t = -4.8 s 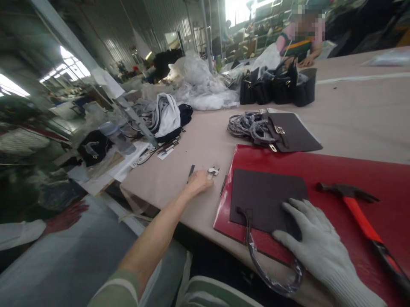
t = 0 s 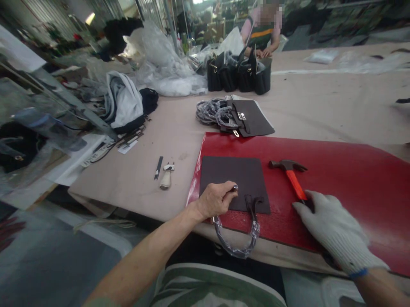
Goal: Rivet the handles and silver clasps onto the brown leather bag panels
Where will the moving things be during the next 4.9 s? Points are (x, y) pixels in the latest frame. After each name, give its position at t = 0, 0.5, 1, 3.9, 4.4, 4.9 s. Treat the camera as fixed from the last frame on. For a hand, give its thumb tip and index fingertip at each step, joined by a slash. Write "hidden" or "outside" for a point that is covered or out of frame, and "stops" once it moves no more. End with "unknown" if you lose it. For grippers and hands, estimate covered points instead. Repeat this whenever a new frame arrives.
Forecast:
red-handled claw hammer: (302, 196) (318, 180) (332, 197) (316, 199) stops
thin metal hole punch: (234, 188) (236, 187) (237, 189) (187, 173) stops
brown leather panel with silver clasps: (251, 118) (251, 118) (251, 118) (251, 118) (251, 118) (262, 127)
right hand: (296, 198)/(303, 193) (303, 183)/(299, 191) (303, 213)/(304, 219) (249, 219)/(250, 204) (273, 203)/(277, 190) (274, 202)/(281, 189)

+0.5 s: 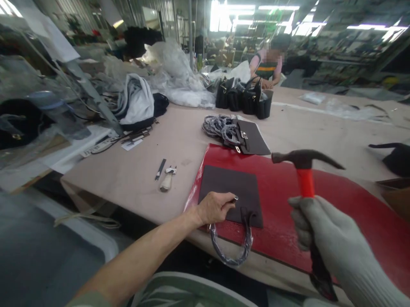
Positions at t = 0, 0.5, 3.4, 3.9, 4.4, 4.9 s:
red-handled claw hammer: (309, 200) (319, 215) (303, 220) stops
thin metal hole punch: (235, 200) (236, 201) (189, 180) stops
brown leather panel with silver clasps: (251, 137) (251, 137) (251, 137) (251, 137) (263, 149) (234, 195)
right hand: (296, 202)/(292, 209) (296, 226)/(296, 233) (245, 231)/(247, 216) (267, 218)/(271, 207) (268, 218)/(274, 206) (263, 217)/(267, 207)

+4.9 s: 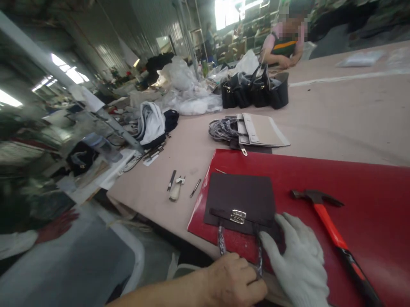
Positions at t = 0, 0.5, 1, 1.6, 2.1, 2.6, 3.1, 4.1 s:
flat dark metal chisel: (172, 180) (172, 180) (172, 180) (171, 178) (171, 177) (185, 170) stops
left hand: (256, 295)/(255, 288) (252, 283)/(240, 275) (162, 185)/(164, 185) (172, 185)/(166, 187) (171, 180)/(169, 182) (185, 176)/(185, 173) (171, 184)/(174, 178) (189, 190)/(187, 186)
right hand: (268, 231)/(278, 218) (246, 220)/(255, 203) (243, 219)/(255, 203) (243, 222)/(253, 202) (243, 222)/(253, 202) (240, 218)/(253, 201) stops

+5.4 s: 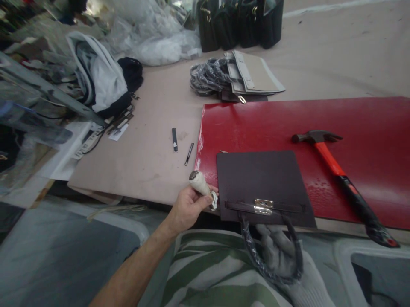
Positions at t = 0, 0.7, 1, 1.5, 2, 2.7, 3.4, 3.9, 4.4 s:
white-handled pronged punch: (203, 188) (218, 184) (208, 186) (196, 183) (186, 186) (191, 185) (193, 191) (198, 162) (207, 159)
brown leather panel with silver clasps: (263, 186) (272, 192) (272, 178) (248, 185) (251, 177) (246, 181) (249, 180) (259, 161) hidden
left hand: (216, 196)/(216, 192) (229, 190)/(230, 184) (221, 194)/(224, 184) (209, 190)/(211, 183) (201, 192)/(206, 186) (208, 191)/(211, 188) (211, 198)/(212, 190) (216, 174)/(217, 168) (217, 169)/(219, 163)
right hand: (272, 233)/(253, 227) (248, 218)/(241, 215) (247, 212)/(241, 197) (227, 211)/(225, 208) (229, 216)/(229, 207) (227, 210)/(226, 205) (224, 208)/(223, 208) (226, 185)/(225, 181) unknown

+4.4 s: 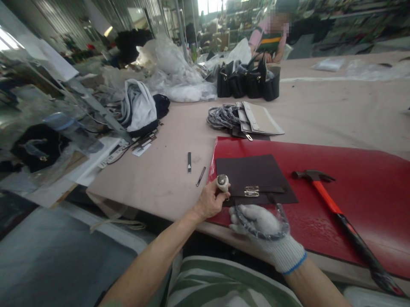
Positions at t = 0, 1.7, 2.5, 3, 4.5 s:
white-handled pronged punch: (223, 183) (231, 189) (229, 197) (245, 176) (242, 184)
brown leather panel with silver clasps: hidden (250, 176) (246, 180) (247, 186) (235, 193)
left hand: (227, 193)/(229, 188) (231, 197)/(233, 193) (230, 199)/(234, 193) (258, 184)/(255, 180) (258, 193)/(254, 192)

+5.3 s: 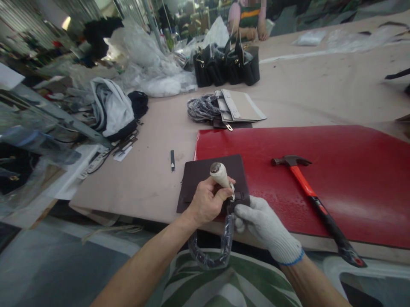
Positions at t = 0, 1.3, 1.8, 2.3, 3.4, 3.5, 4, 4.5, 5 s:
red-handled claw hammer: (311, 194) (304, 193) (376, 170) (298, 212) (304, 189) stops
white-handled pronged punch: (222, 177) (229, 182) (233, 182) (232, 185) (152, 166) (152, 173) (157, 180) stops
brown leather panel with silver clasps: (213, 184) (205, 176) (205, 176) (205, 176) (211, 177) (211, 177) (209, 175) (206, 178) (205, 179)
left hand: (229, 189)/(231, 182) (234, 191)/(234, 187) (233, 193)/(233, 188) (232, 194)/(234, 189) (161, 169)/(159, 174) (157, 176)/(155, 182) (191, 191)/(193, 188) (180, 194)/(189, 194) (178, 190)/(183, 188)
right hand: (233, 208)/(235, 215) (310, 199)/(317, 210) (325, 188)/(317, 190) (302, 227)/(317, 226) (236, 201)/(234, 187) (236, 200)/(234, 187) (232, 191)/(220, 184) (239, 194)/(229, 197) (235, 199)/(221, 190)

